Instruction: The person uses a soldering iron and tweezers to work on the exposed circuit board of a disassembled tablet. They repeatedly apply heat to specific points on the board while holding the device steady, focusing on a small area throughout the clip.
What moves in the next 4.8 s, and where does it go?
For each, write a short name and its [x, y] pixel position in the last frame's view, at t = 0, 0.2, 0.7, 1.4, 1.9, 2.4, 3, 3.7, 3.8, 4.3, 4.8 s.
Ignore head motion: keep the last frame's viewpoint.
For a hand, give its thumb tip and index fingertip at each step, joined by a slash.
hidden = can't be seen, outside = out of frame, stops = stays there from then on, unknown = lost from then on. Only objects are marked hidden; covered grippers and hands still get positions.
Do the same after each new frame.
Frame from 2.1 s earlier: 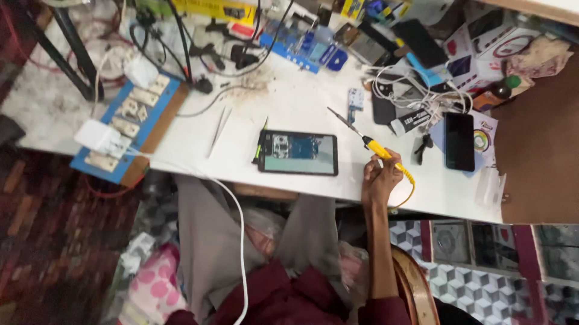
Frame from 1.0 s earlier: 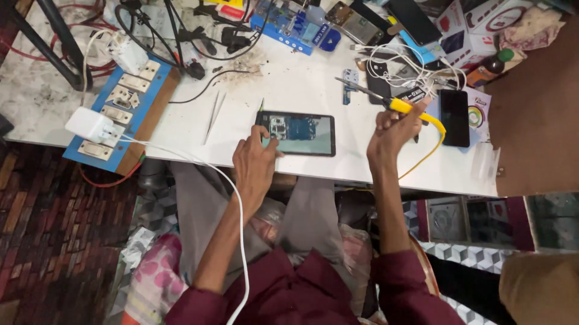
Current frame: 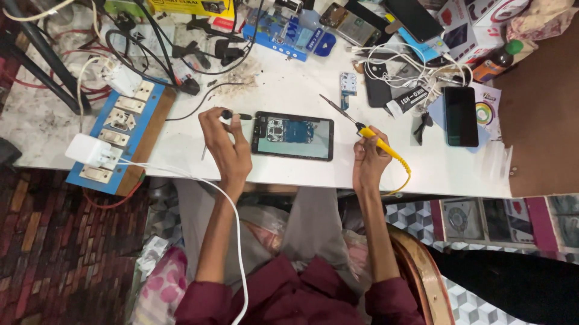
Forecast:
black and green screwdriver: [235, 116] [233, 115] [244, 112] [245, 121] [252, 127] [230, 125] [233, 115] [241, 109] [238, 107] [244, 106] [239, 106]
left hand: [234, 117]/[228, 111] [220, 107]/[226, 104] [242, 112]/[247, 110] [247, 127]/[250, 125] [251, 124]/[254, 117] [232, 122]/[237, 119] [233, 115]/[238, 114] [239, 116]/[244, 113] [235, 114]/[242, 112] [244, 111]/[249, 110] [236, 108]/[244, 107]
right hand: [377, 134]/[370, 128] [383, 133]/[374, 144] [374, 134]/[369, 147] [365, 126]/[362, 138] [367, 128]/[357, 133] [380, 128]/[372, 139] [377, 129]/[373, 142] [375, 132]/[375, 146] [378, 131]/[377, 145] [377, 133]/[376, 148] [385, 136]/[380, 149]

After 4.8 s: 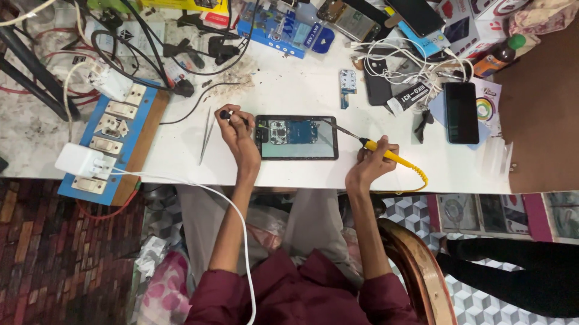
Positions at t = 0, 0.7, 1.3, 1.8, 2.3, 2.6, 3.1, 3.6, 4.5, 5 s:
yellow soldering iron: [372, 145] [373, 147] [374, 147] [372, 149] [372, 151] [371, 149] [379, 142] [374, 131] [374, 148] [374, 147]
black and green screwdriver: [237, 119] [246, 116] [227, 124] [235, 123] [240, 125] [248, 121] [244, 120] [252, 124] [247, 118] [246, 118]
blue main circuit board: [293, 132] [307, 134] [298, 136] stops
left hand: [232, 113]/[240, 110] [245, 110]/[254, 109] [216, 117]/[222, 113] [230, 117]/[238, 114] [234, 120]/[245, 116] [244, 117]/[253, 115] [237, 116]/[246, 113] [247, 119]/[256, 115] [244, 113]/[253, 110] [242, 114]/[252, 110]
right hand: [386, 137]/[380, 151] [391, 138]/[381, 153] [391, 140]/[382, 151] [388, 141]/[380, 153] [387, 144]/[380, 156] [387, 143]/[378, 152] [396, 141]/[381, 141] [386, 128]/[377, 137] [390, 139]/[383, 148] [390, 140]/[383, 149]

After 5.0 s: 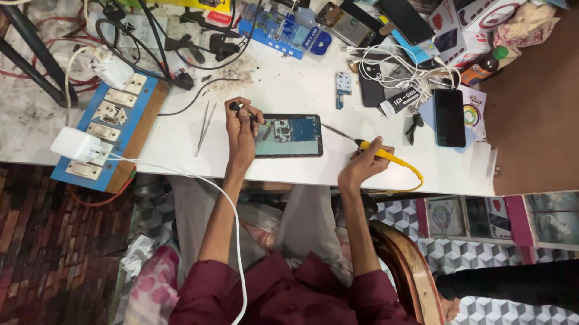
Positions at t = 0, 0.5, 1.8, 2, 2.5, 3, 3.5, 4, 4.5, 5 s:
yellow soldering iron: [365, 145] [362, 147] [367, 139] [364, 141] [364, 142] [360, 140] [361, 141] [371, 129] [368, 141] [364, 143]
left hand: [242, 108]/[251, 105] [245, 109]/[252, 104] [229, 108]/[237, 105] [241, 105]/[248, 103] [247, 109]/[250, 108] [247, 109]/[249, 112] [247, 111]/[248, 114] stops
right hand: [381, 139]/[374, 148] [375, 139]/[371, 148] [379, 130]/[371, 142] [378, 131]/[371, 145] [378, 132]/[371, 144] [373, 131]/[368, 142] [373, 132]/[369, 143] [375, 129]/[374, 129] [377, 133]/[373, 143] [375, 131]/[372, 145]

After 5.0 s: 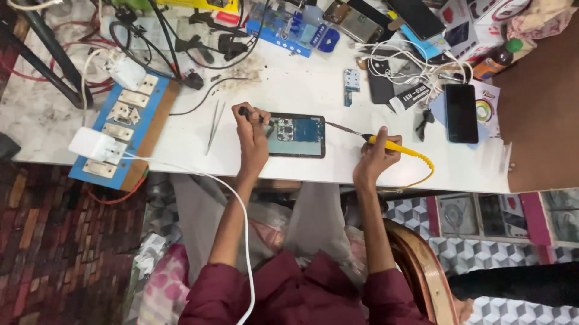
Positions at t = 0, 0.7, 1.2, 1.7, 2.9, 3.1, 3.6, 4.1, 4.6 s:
yellow soldering iron: [374, 140] [371, 139] [372, 138] [370, 140] [408, 98] [427, 86] [374, 118] [377, 128] [376, 135]
right hand: [385, 128]/[382, 142] [379, 127]/[380, 141] [381, 126]/[381, 140] [377, 126]/[378, 138] [413, 72]/[418, 95] [416, 73]/[435, 92] [384, 102]/[385, 117] [383, 129]/[377, 128] [381, 126]/[381, 136]

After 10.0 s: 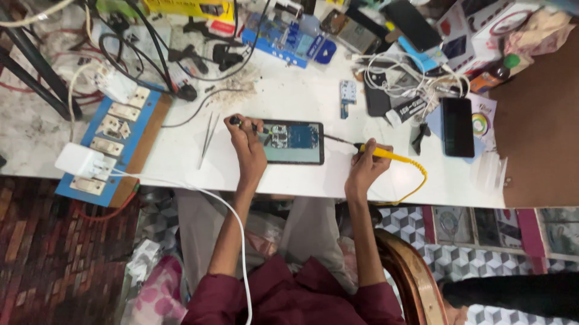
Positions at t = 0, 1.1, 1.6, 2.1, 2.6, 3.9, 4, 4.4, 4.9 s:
yellow soldering iron: [365, 148] [371, 153] [385, 141] [385, 145] [387, 153] [387, 150] [391, 147] [371, 161] [396, 180]
right hand: [373, 140]/[371, 148] [383, 142]/[375, 156] [394, 138]/[391, 138] [384, 154]/[392, 139] [389, 158]/[397, 168] [366, 166]/[389, 142] [371, 161]/[377, 151] [369, 184]/[367, 162] [396, 183]/[402, 178]

